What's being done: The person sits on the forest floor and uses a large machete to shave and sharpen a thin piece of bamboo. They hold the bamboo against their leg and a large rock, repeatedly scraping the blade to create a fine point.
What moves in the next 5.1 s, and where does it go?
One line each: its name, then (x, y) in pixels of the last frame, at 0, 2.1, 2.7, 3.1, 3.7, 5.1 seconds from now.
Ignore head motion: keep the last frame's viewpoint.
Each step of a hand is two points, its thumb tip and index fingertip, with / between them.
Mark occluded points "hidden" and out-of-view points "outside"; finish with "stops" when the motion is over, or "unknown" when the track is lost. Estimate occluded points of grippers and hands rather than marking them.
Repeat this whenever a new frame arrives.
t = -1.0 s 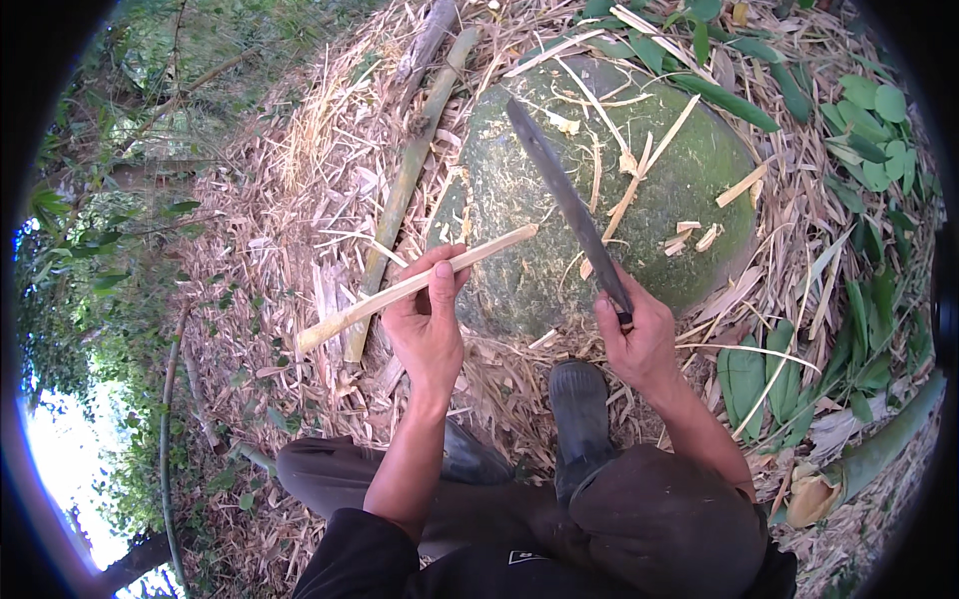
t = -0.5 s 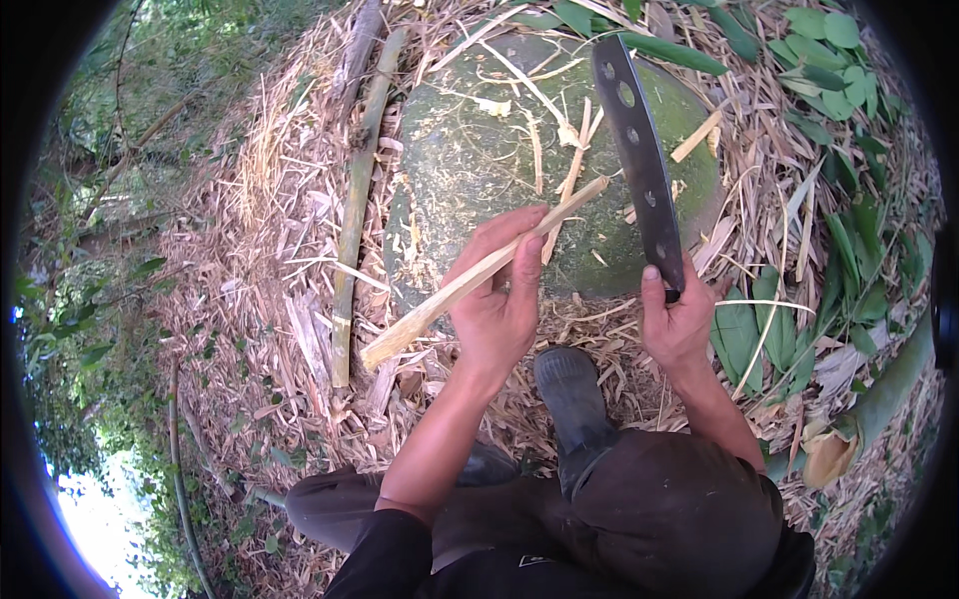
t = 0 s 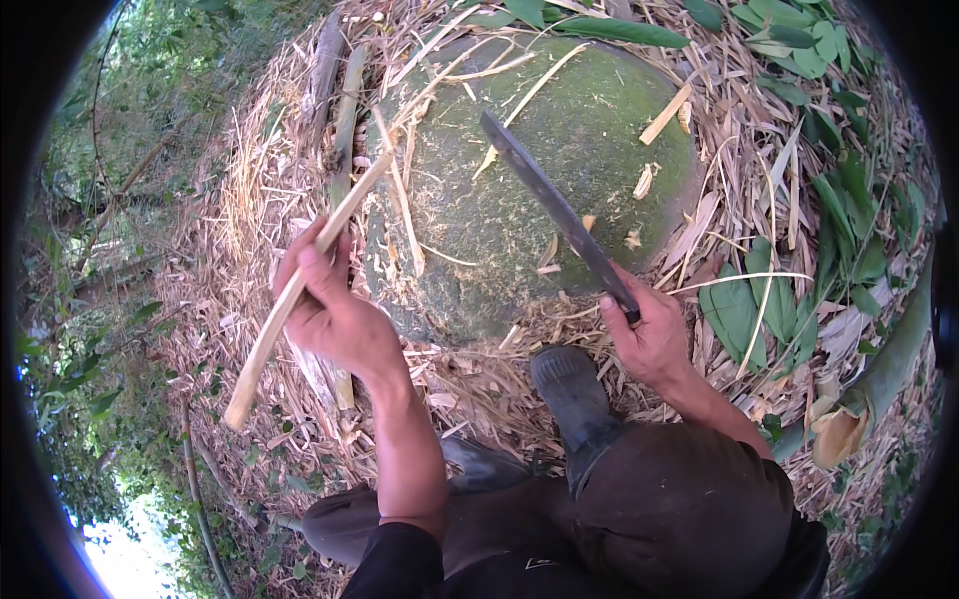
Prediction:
machete with holes in the blade: (563, 217) (629, 128) (604, 145) (618, 145) (592, 153) (616, 151)
thin bamboo strip: (298, 282) (455, 232) (480, 264) (482, 267) (472, 268) (471, 239)
left hand: (308, 252)/(320, 231) (515, 183)/(519, 176) (520, 232)/(519, 227) (522, 234)/(519, 229) (525, 231)/(524, 221) (573, 211)/(571, 186)
right hand: (613, 296)/(615, 259) (652, 213)/(656, 177) (643, 234)/(641, 192) (640, 237)/(640, 188) (634, 231)/(632, 186) (635, 234)/(638, 204)

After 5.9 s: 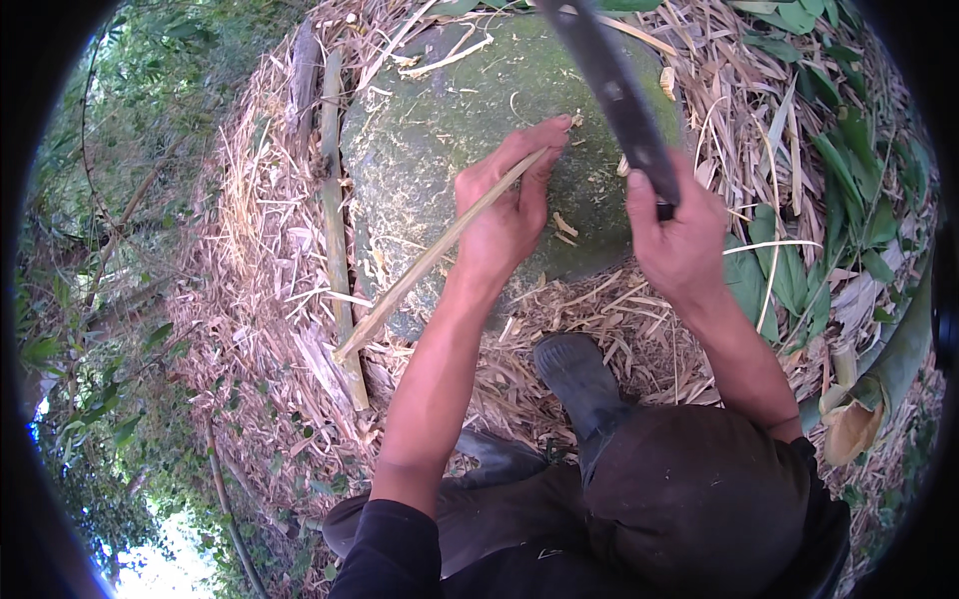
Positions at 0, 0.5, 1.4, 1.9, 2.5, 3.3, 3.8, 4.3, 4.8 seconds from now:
machete with holes in the blade: (617, 93) (573, 92) (575, 95) (597, 90) (581, 102) (590, 106) (572, 99) (581, 88) (610, 74)
thin bamboo strip: (450, 237) (437, 218) (440, 216) (438, 216) (435, 214) (405, 178) (386, 126) (385, 113) (398, 149)
left hand: (553, 148)/(563, 137) (534, 136)/(544, 128) (533, 139)/(539, 127) (532, 139)/(538, 126) (532, 140)/(533, 126) (518, 126)/(511, 121) (516, 107)/(510, 106) (517, 102)/(508, 104) (524, 113)/(514, 110)
right hand: (635, 178)/(636, 144) (617, 167)/(612, 136) (622, 171)/(614, 141) (630, 167)/(623, 149) (622, 183)/(622, 178) (632, 193)/(629, 154) (621, 177)/(619, 150) (620, 164)/(615, 136) (621, 164)/(616, 150)

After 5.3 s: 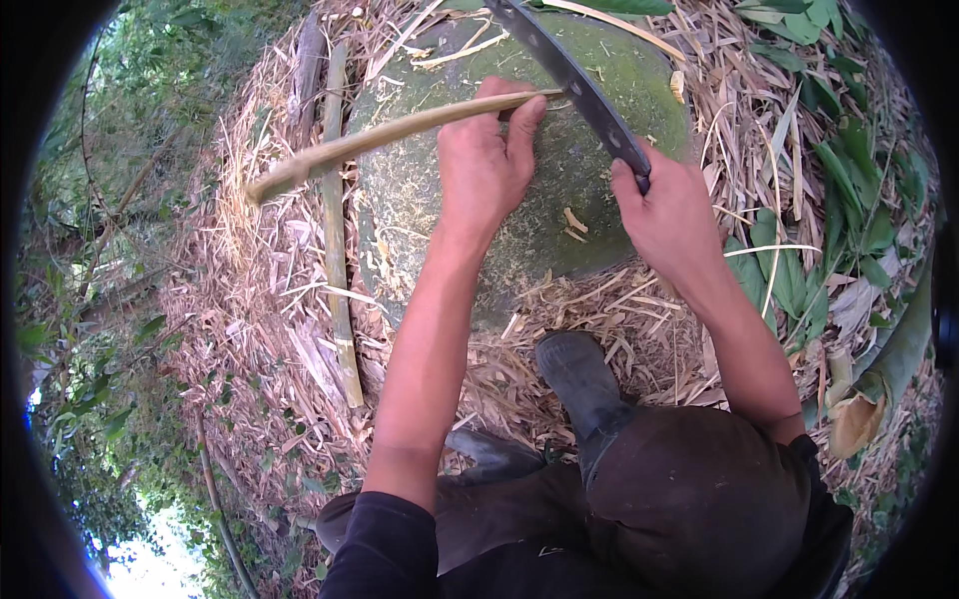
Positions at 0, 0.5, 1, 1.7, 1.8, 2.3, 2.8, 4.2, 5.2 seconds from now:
machete with holes in the blade: (578, 87) (583, 81) (602, 82) (602, 90) (584, 97) (606, 98) (607, 95) (588, 110) (615, 96)
thin bamboo strip: (402, 129) (412, 134) (415, 143) (430, 181) (428, 180) (458, 203) (462, 214) (486, 227) (468, 197)
left hand: (537, 100)/(528, 100) (538, 103)/(526, 103) (529, 109)/(523, 105) (536, 127)/(530, 119) (541, 128)/(535, 119) (553, 141)/(543, 127) (545, 145)/(544, 132) (518, 181)/(541, 184) (520, 165)/(491, 179)
right hand: (627, 159)/(622, 139) (625, 156)/(621, 133) (638, 165)/(627, 133) (637, 176)/(628, 145) (637, 177)/(628, 146) (643, 185)/(635, 154) (644, 185)/(635, 154) (647, 185)/(638, 155) (644, 172)/(638, 140)

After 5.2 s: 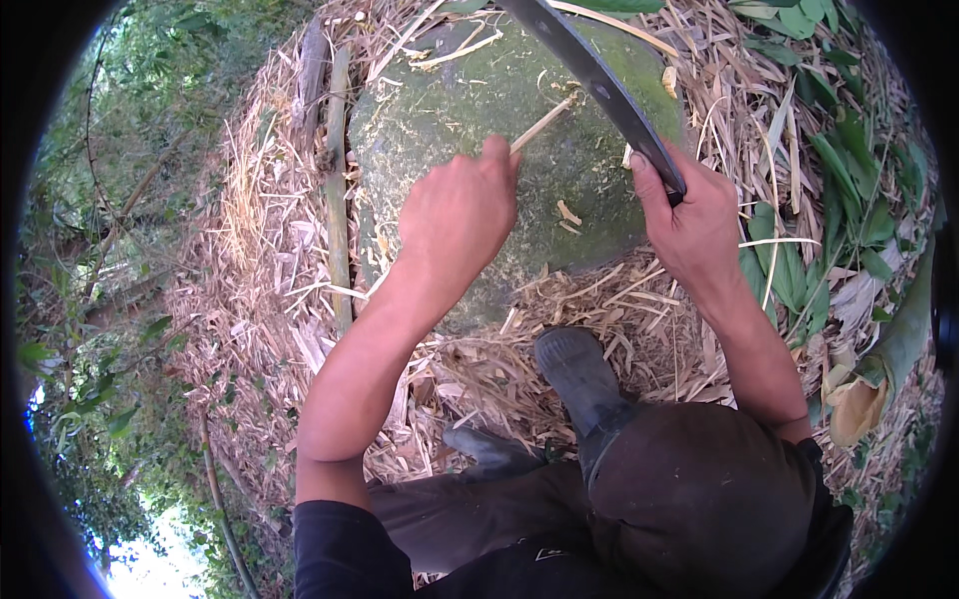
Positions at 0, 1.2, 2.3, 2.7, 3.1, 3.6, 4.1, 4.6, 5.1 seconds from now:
machete with holes in the blade: (605, 90) (556, 104) (537, 109) (544, 104) (563, 116) (568, 69) (563, 70) (579, 67) (576, 75)
thin bamboo strip: (465, 192) (470, 200) (470, 207) (475, 205) (483, 217) (446, 160) (450, 155) stops
left hand: (515, 160)/(487, 174) (519, 160)/(495, 171) (525, 158)/(502, 170) (527, 158)/(504, 172) (532, 174)/(505, 187) (529, 104)/(499, 116) stops
right hand: (636, 163)/(629, 132) (619, 157)/(609, 125) (613, 171)/(594, 124) (621, 166)/(602, 121) (621, 175)/(611, 141) (614, 133)/(613, 106) (617, 138)/(613, 110) (621, 131)/(615, 104) (622, 133)/(610, 100)

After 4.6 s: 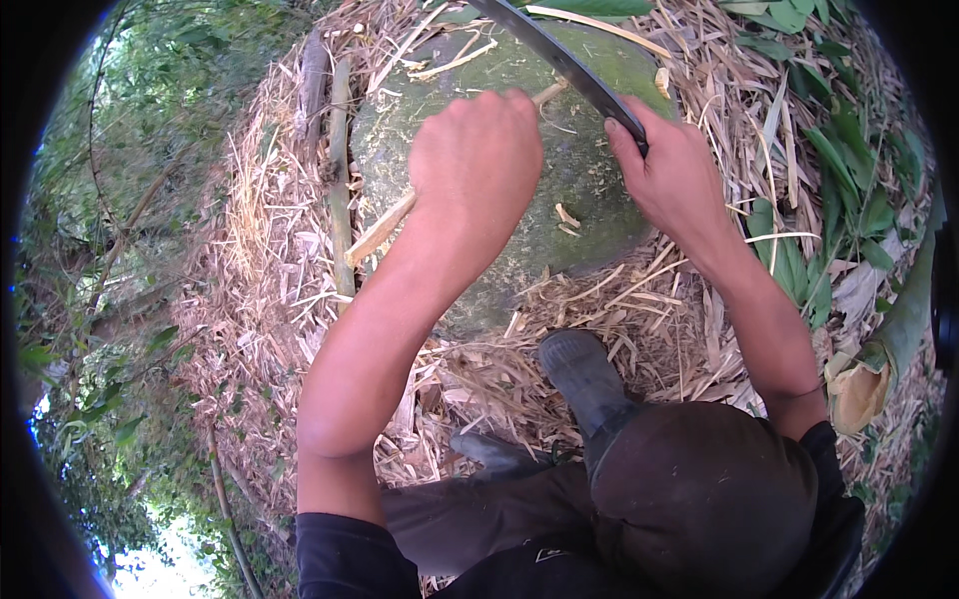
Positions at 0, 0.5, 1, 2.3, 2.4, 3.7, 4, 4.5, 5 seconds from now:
machete with holes in the blade: (572, 70) (569, 79) (601, 63) (629, 78) (630, 80) (586, 68) (566, 80) (583, 60) (572, 65)
left hand: (529, 110)/(501, 119) (525, 109)/(499, 122) (506, 117)/(488, 150) (507, 132)/(483, 154) (509, 133)/(484, 154) (520, 119)/(487, 141) (525, 116)/(493, 135) stops
right hand: (615, 132)/(609, 105) (616, 134)/(603, 102) (626, 123)/(634, 139) (649, 169)/(649, 131) (651, 171)/(651, 133) (617, 145)/(622, 102) (616, 153)/(618, 112) (615, 126)/(618, 97) (600, 127)/(605, 98)

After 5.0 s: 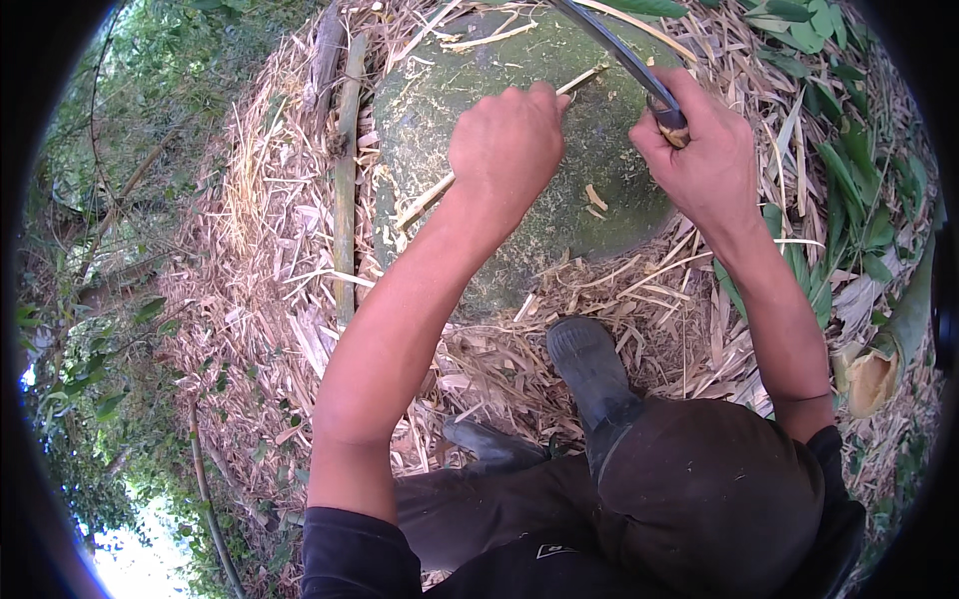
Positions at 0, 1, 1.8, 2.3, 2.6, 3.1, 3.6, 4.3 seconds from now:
machete with holes in the blade: (622, 52) (607, 58) (629, 56) (601, 59) (620, 61) (608, 65) (632, 68) (633, 64)
left hand: (565, 101)/(532, 115) (567, 101)/(535, 119) (574, 89)/(524, 131) (581, 87)/(531, 130) (579, 93)/(527, 137) (582, 90)/(533, 133) (570, 85)/(539, 101) (562, 94)/(537, 112)
right hand: (642, 114)/(650, 87) (649, 128)/(656, 98) (654, 127)/(664, 101) (651, 130)/(662, 110) (652, 132)/(662, 112) (656, 136)/(663, 115) (666, 146)/(677, 135) (661, 143)/(670, 125)

